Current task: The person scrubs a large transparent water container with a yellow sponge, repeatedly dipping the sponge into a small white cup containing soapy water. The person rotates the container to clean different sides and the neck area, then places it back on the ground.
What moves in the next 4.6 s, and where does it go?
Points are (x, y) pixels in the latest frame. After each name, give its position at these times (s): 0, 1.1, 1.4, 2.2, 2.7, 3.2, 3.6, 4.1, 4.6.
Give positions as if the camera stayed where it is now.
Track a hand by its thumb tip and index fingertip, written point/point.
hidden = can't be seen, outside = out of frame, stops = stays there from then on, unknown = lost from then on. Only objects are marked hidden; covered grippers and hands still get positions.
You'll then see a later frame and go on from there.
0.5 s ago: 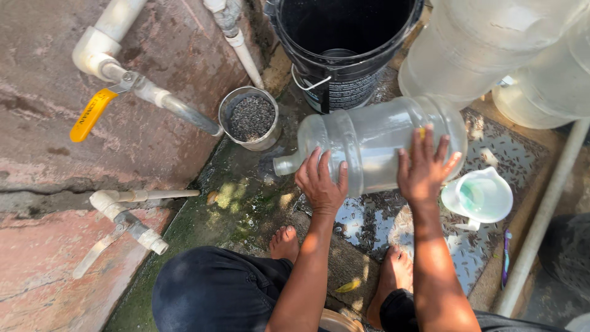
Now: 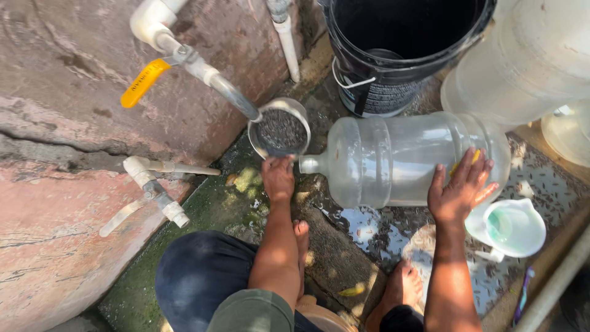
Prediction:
large transparent water container: (415, 160) (416, 157) (415, 159) (397, 173) (415, 176) (410, 186) (397, 185) (394, 181) (401, 176)
yellow sponge: (466, 162) (471, 157) (398, 160) (466, 156) (372, 156) (356, 165) (458, 179) (388, 164) (399, 160)
small metal pot of gravel: (279, 130) (284, 118) (280, 130) stops
left hand: (291, 169)/(292, 161) (294, 153)/(293, 145) (371, 156)/(358, 141) (356, 161)/(340, 141) (351, 180)/(340, 159) (348, 198)/(336, 180) (333, 191)/(324, 173) (381, 163)/(378, 146) (382, 205)/(379, 184)
right hand: (440, 171)/(472, 153) (446, 173)/(477, 157) (407, 170)/(422, 148) (461, 161)/(464, 146) (372, 174)/(381, 150) (351, 182)/(371, 155) (445, 179)/(469, 171) (387, 173)/(407, 155) (396, 169)/(413, 146)

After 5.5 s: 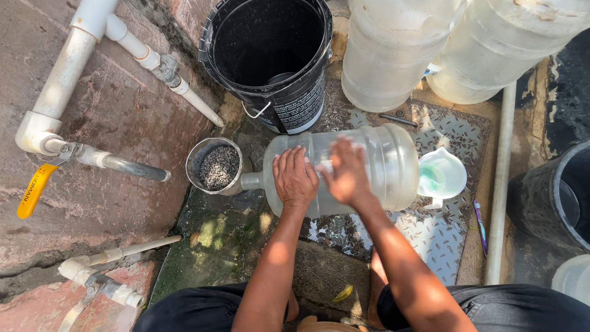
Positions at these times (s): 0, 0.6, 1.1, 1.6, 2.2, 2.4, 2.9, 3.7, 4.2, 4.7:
large transparent water container: (338, 172) (339, 178) (340, 185) (337, 182) (331, 172) (333, 167) (339, 170) (339, 184) (337, 167) (334, 171)
yellow sponge: hidden hidden (342, 178) (307, 154) (303, 147) (305, 146) (310, 150) (296, 154) (281, 145) (345, 154)
left hand: (305, 162)/(301, 150) (306, 172)/(298, 159) (344, 189)/(338, 170) (331, 168)/(309, 149) (317, 158)/(296, 142) (319, 159)/(303, 142) (322, 161)/(309, 145) (318, 157)/(297, 148) (314, 153)/(288, 141) (360, 178)/(351, 154)
right hand: (319, 170)/(334, 144) (311, 179)/(318, 152) (391, 150)/(422, 143) (396, 158)/(416, 155) (405, 163)/(413, 158) (444, 159)/(438, 160) (463, 148)/(452, 151) (390, 147)/(413, 144) (396, 172)/(417, 166) (441, 167)/(440, 172)

